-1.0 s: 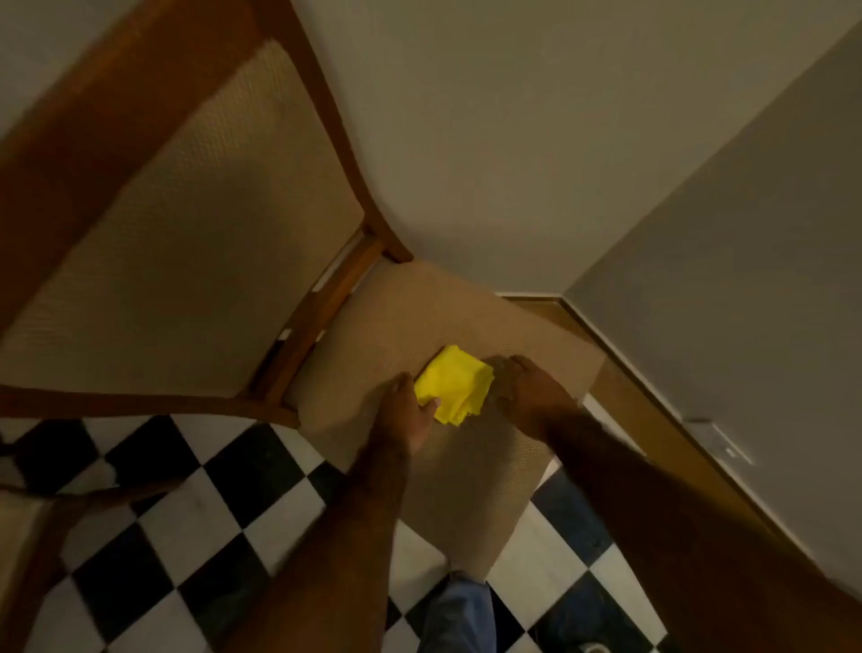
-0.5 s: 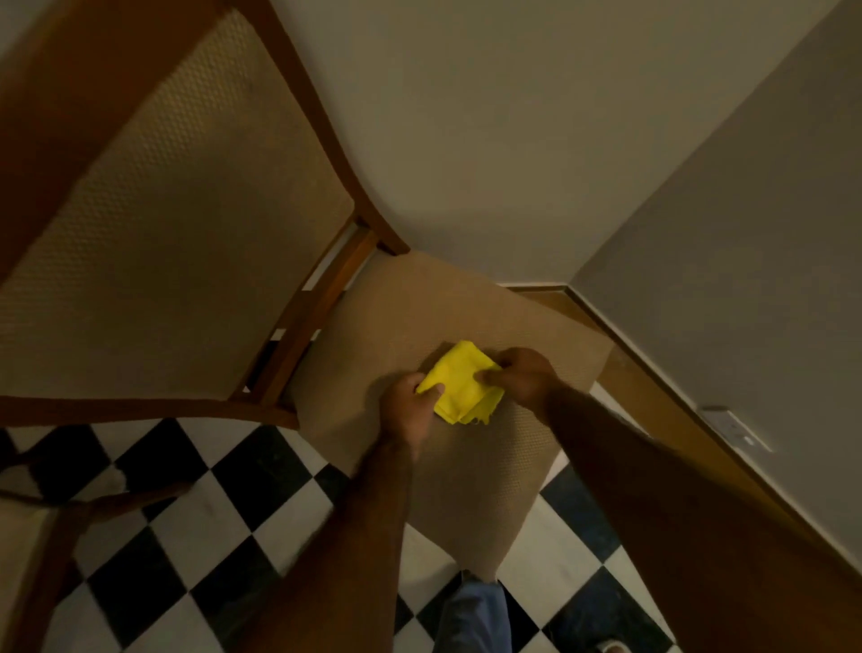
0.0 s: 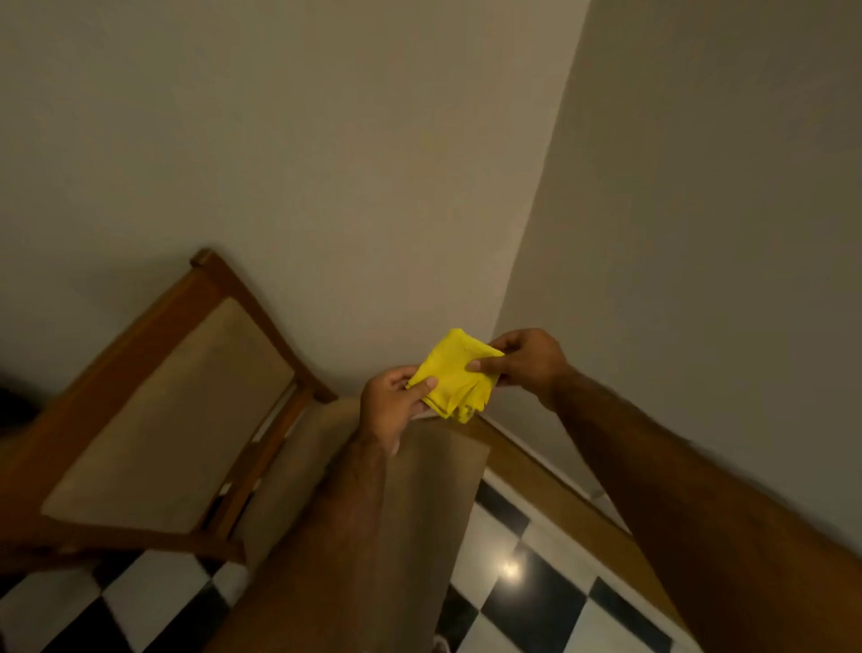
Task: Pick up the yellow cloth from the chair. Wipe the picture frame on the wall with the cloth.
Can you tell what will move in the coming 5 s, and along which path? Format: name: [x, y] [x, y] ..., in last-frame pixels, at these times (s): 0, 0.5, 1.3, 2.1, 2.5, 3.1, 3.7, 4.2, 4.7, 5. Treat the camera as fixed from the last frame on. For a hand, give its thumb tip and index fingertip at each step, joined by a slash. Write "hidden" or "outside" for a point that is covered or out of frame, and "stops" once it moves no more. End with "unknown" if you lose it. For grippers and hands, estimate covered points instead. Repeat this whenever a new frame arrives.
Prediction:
folded yellow cloth: [457, 374] [733, 123] hidden hidden hidden hidden hidden hidden hidden hidden
left hand: [432, 385]/[428, 377] [697, 126]/[681, 100] unknown
right hand: [471, 373]/[483, 365] [842, 87]/[837, 65] unknown

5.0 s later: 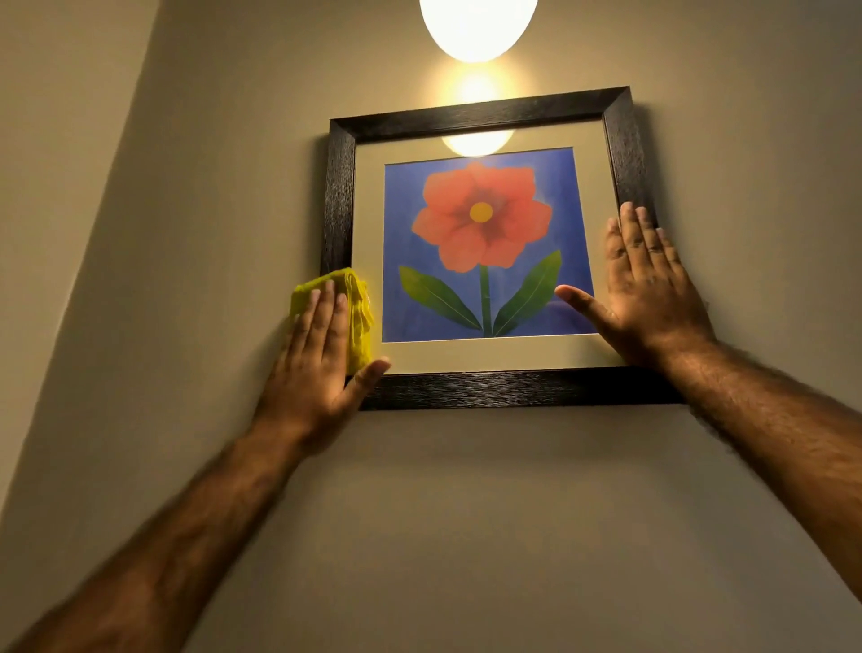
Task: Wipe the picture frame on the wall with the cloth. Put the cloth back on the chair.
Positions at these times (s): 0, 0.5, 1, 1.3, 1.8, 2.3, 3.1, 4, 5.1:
folded yellow cloth: [333, 320] [337, 228] [328, 324] [336, 214] [321, 365] [332, 194] [330, 303] [324, 302] outside
left hand: [381, 358]/[338, 293] [381, 261]/[340, 217] [373, 363]/[335, 298] [380, 241]/[336, 197] [358, 407]/[329, 342] [376, 213]/[334, 177] [324, 305]/[326, 274] [313, 295]/[283, 294] unknown
right hand: [565, 286]/[622, 216] [566, 288]/[622, 219] [565, 289]/[624, 219] [566, 287]/[624, 217] [564, 288]/[622, 219] [565, 287]/[623, 219] [565, 287]/[621, 221] [374, 276]/[399, 224] outside

